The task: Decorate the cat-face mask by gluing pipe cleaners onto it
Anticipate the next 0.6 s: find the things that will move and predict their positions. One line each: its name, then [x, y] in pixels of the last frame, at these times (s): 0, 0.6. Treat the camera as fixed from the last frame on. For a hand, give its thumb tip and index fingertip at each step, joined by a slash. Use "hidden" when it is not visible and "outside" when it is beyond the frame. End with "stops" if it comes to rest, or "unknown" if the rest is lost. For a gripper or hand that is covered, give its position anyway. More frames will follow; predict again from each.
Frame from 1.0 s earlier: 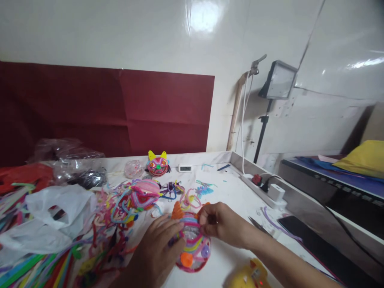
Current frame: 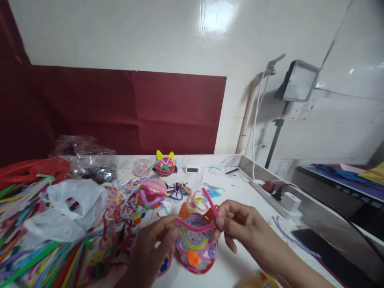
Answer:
bent pink pipe cleaner: [214, 225] [256, 244]
left hand: [176, 228]/[181, 235] [181, 232]/[178, 210]
right hand: [213, 220]/[218, 225] [252, 232]/[254, 237]

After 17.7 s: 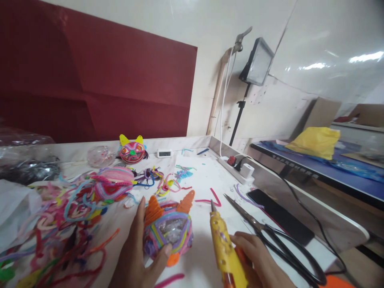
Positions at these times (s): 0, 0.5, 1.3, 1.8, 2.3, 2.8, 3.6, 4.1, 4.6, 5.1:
bent pink pipe cleaner: [218, 204] [218, 204] [219, 201] [193, 245] [192, 245] [191, 245] [189, 246] [196, 245] [204, 246] [204, 244]
left hand: [157, 234]/[142, 202] [159, 235]/[143, 202] [160, 244]/[142, 206] [161, 247]/[147, 206] [160, 248]/[153, 213] [162, 247]/[160, 225] [160, 243]/[163, 227] [159, 242]/[162, 229] [158, 241]/[161, 229] [161, 238]/[160, 228]

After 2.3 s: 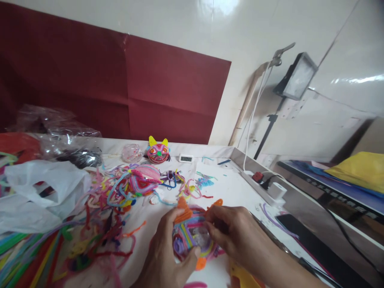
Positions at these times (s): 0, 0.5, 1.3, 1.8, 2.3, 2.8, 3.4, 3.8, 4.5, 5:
bent pink pipe cleaner: [220, 253] [218, 253] [214, 253] [222, 254] [230, 258] [230, 255] [230, 253] [230, 251] [227, 249] [230, 251]
left hand: [186, 247]/[180, 211] [186, 246]/[186, 225] [185, 243]/[189, 228] [185, 241]/[188, 229] [184, 240]/[187, 229] [187, 238]/[187, 228] stops
right hand: [212, 226]/[207, 233] [211, 228]/[207, 233] [207, 225]/[205, 232] [216, 227]/[212, 227] [215, 227]/[215, 230] [214, 227]/[214, 229] [218, 228]/[219, 228] stops

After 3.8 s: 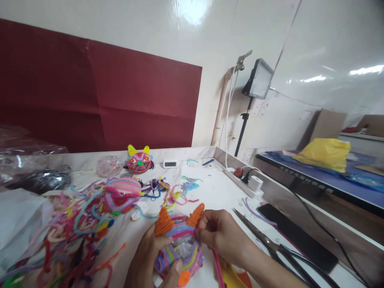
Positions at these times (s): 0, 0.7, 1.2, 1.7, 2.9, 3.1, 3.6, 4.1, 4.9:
bent pink pipe cleaner: [216, 259] [214, 257] [217, 259] [217, 260] [206, 261] [208, 260] [209, 257] [202, 259] [192, 264]
right hand: [201, 236]/[202, 236] [202, 237]/[204, 236] [201, 236]/[203, 234] [201, 236]/[200, 232] [209, 247]/[201, 245] [207, 245]/[200, 244] [205, 243]/[201, 243] [199, 236]/[203, 245] [195, 239]/[198, 245]

